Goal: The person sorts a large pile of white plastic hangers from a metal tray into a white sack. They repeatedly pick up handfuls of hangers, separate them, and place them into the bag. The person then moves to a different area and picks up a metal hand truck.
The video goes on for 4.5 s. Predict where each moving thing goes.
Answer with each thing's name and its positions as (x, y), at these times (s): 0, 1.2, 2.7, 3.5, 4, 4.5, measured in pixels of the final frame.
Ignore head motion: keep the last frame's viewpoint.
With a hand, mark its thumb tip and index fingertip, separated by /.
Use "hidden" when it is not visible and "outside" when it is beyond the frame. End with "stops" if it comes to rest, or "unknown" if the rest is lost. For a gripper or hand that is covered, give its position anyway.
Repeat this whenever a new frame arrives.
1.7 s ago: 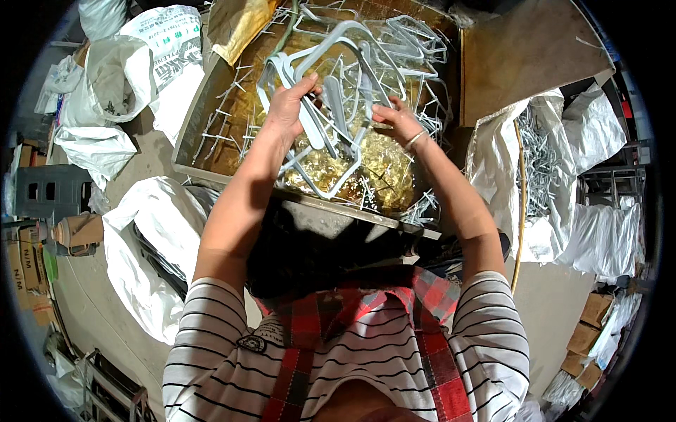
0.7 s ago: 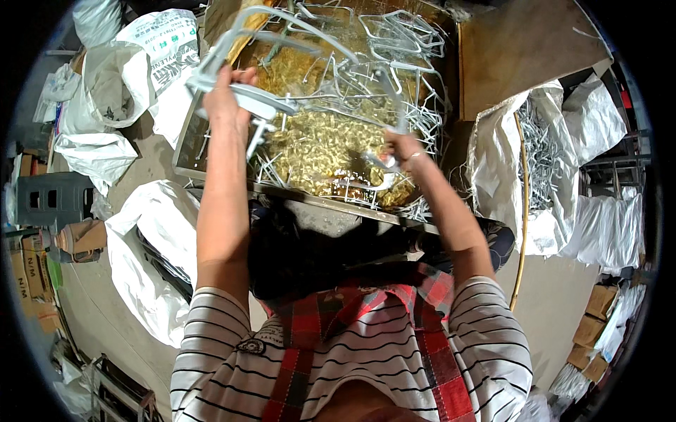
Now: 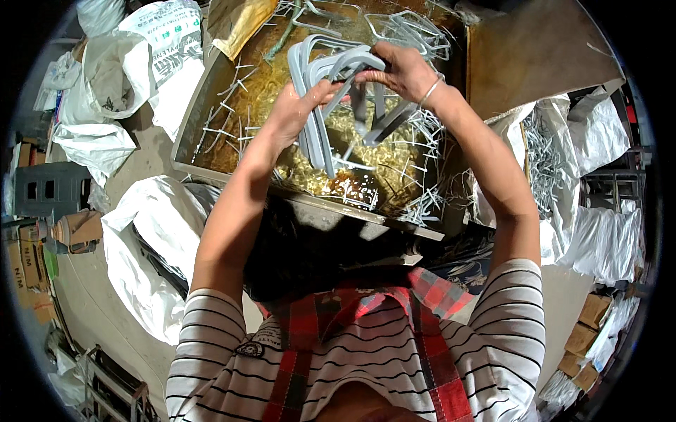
bunch of grey-white plastic hangers: (330, 90) (322, 100) (282, 107) (342, 90) (302, 94) (358, 140)
left hand: (334, 89)/(335, 79) (329, 98)/(333, 90) (297, 90)/(299, 86) (320, 73)/(326, 75) (326, 85)/(321, 77) (375, 144)/(377, 129)
right hand: (359, 81)/(368, 61) (328, 86)/(335, 89) (333, 108)/(340, 98) (385, 122)/(384, 129) (437, 117)/(439, 107) (387, 117)/(387, 102)

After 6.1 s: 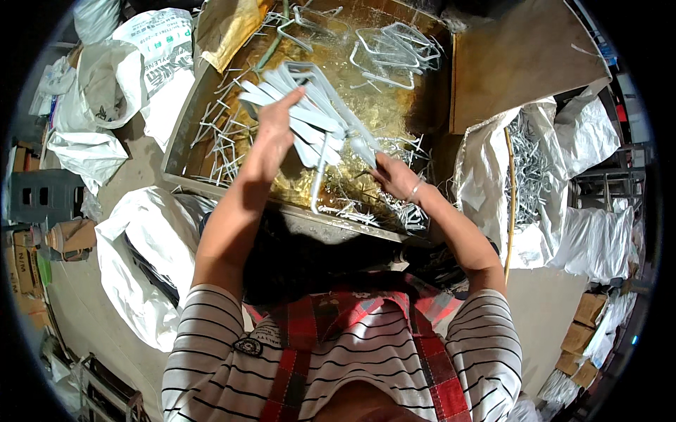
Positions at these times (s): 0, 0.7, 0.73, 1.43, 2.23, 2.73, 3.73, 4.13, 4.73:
bunch of grey-white plastic hangers: (306, 116) (301, 126) (308, 128) (282, 109) (279, 105) (329, 111) (309, 137) (303, 156) (312, 156)
left hand: (306, 95)/(304, 96) (310, 113)/(313, 108) (314, 116)/(318, 111) (270, 77)/(271, 75) (250, 74)/(256, 76) (339, 144)/(336, 118) (283, 91)/(299, 106) (296, 104)/(317, 109) (295, 113)/(317, 116)
right hand: (382, 171)/(382, 166) (393, 147)/(394, 147) (392, 145)/(391, 146) (319, 175)/(330, 146) (354, 151)/(357, 147) (372, 79)/(352, 93) (348, 166)/(352, 148) (341, 217)/(326, 199) (344, 145)/(344, 136)

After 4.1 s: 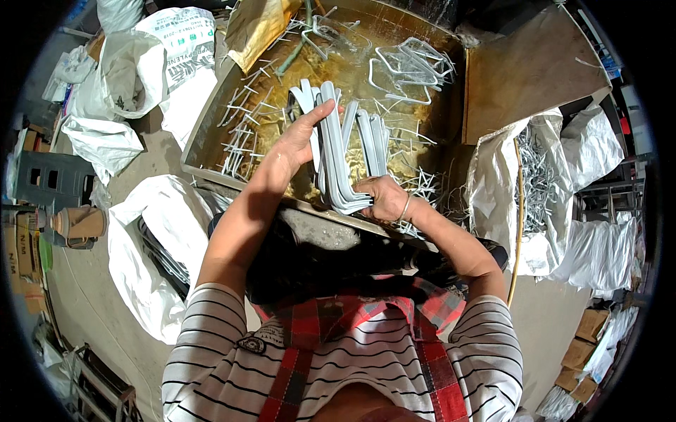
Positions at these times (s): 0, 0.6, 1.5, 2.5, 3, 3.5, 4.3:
bunch of grey-white plastic hangers: (338, 148) (344, 151) (137, 175) (157, 257) (150, 261) stops
white woven sack: (158, 255) (158, 255) (158, 255) (144, 280) (154, 267) stops
left hand: (327, 103)/(345, 111) (329, 110)/(348, 116) (145, 312)/(123, 331) (124, 335)/(125, 321) (123, 334)/(123, 321) (193, 235)/(165, 201) (339, 130)/(340, 114)
right hand: (362, 215)/(349, 197) (369, 147)/(367, 140) (153, 183)/(155, 165) (154, 276)/(176, 264) (152, 297)/(161, 277) (375, 112)/(382, 111) (435, 76)/(434, 82)

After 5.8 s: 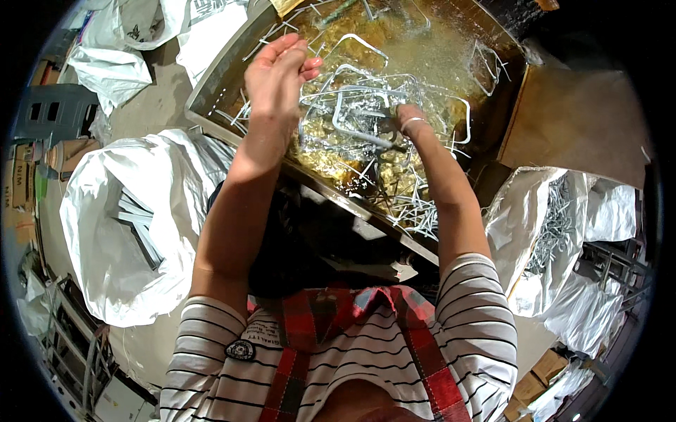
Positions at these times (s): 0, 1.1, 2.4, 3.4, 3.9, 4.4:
bunch of grey-white plastic hangers: (364, 105) (368, 106) (367, 131) (362, 100) (292, 47) (314, 76)
left hand: (302, 49)/(298, 40) (394, 98)/(383, 88) (373, 104)/(368, 93) (343, 57)/(348, 65) (337, 64)/(337, 57) (321, 62)/(318, 59)
right hand: (397, 117)/(399, 112) (509, 146)/(498, 158) (402, 141)/(399, 131) (391, 144)/(383, 145) (461, 126)/(465, 116) (424, 78)/(431, 57)

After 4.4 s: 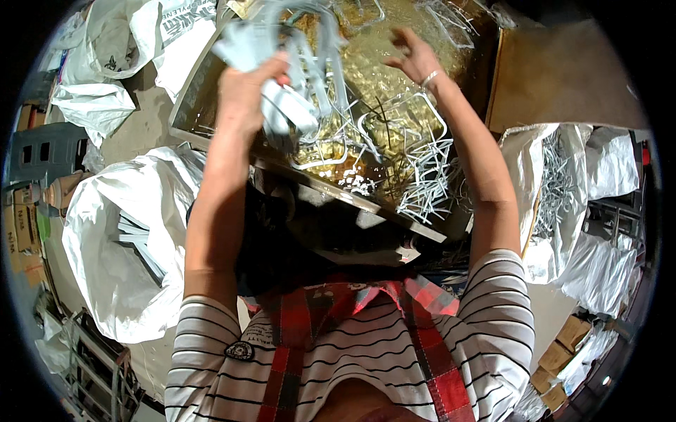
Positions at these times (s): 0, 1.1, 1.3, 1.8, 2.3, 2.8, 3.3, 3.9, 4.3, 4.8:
bunch of grey-white plastic hangers: (283, 74) (172, 93) (174, 84) (324, 86) (351, 82) (292, 44) (372, 93) (384, 107) (373, 100) (348, 58)
left hand: (283, 58)/(281, 56) (181, 68)/(179, 69) (196, 64)/(194, 67) (323, 75)/(329, 64) (323, 58)/(324, 58) (266, 30)/(267, 28) (367, 95)/(365, 71) (386, 102)/(389, 91) (366, 65)/(369, 69) (317, 22)/(323, 24)
right hand: (395, 58)/(398, 37) (309, 74)/(309, 49) (319, 71)/(313, 64) (370, 47)/(357, 35) (420, 87)/(455, 57) (451, 137)/(452, 134) (433, 69)/(429, 54) (419, 63)/(416, 36) (409, 87)/(423, 35) (349, 136)/(354, 137)

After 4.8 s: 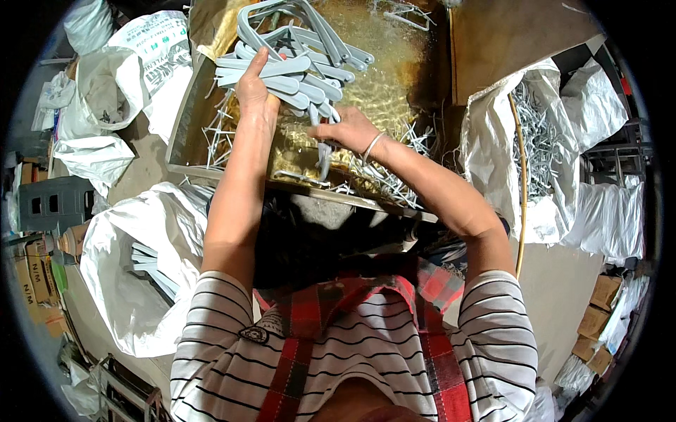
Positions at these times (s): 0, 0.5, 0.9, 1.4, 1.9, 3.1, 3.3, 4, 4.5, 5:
bunch of grey-white plastic hangers: (294, 72) (272, 64) (294, 67) (300, 74) (288, 78) (328, 107) (329, 117) (323, 113) (325, 122) (337, 114)
left hand: (263, 49)/(269, 49) (258, 51)/(255, 48) (251, 58)/(266, 53) (264, 63)/(277, 60) (247, 65)/(254, 62) (286, 69)/(321, 82) (317, 91)/(332, 92) (315, 86)/(329, 88) (331, 106)/(338, 104) (328, 95)/(336, 90)
right hand: (309, 135)/(317, 137) (376, 139)/(384, 105) (334, 95)/(366, 82) (341, 88)/(350, 77) (359, 130)/(346, 120) (362, 163)/(358, 127) (375, 179)/(349, 162) (345, 170)/(353, 126) (341, 145)/(347, 138) (333, 146)/(350, 126)

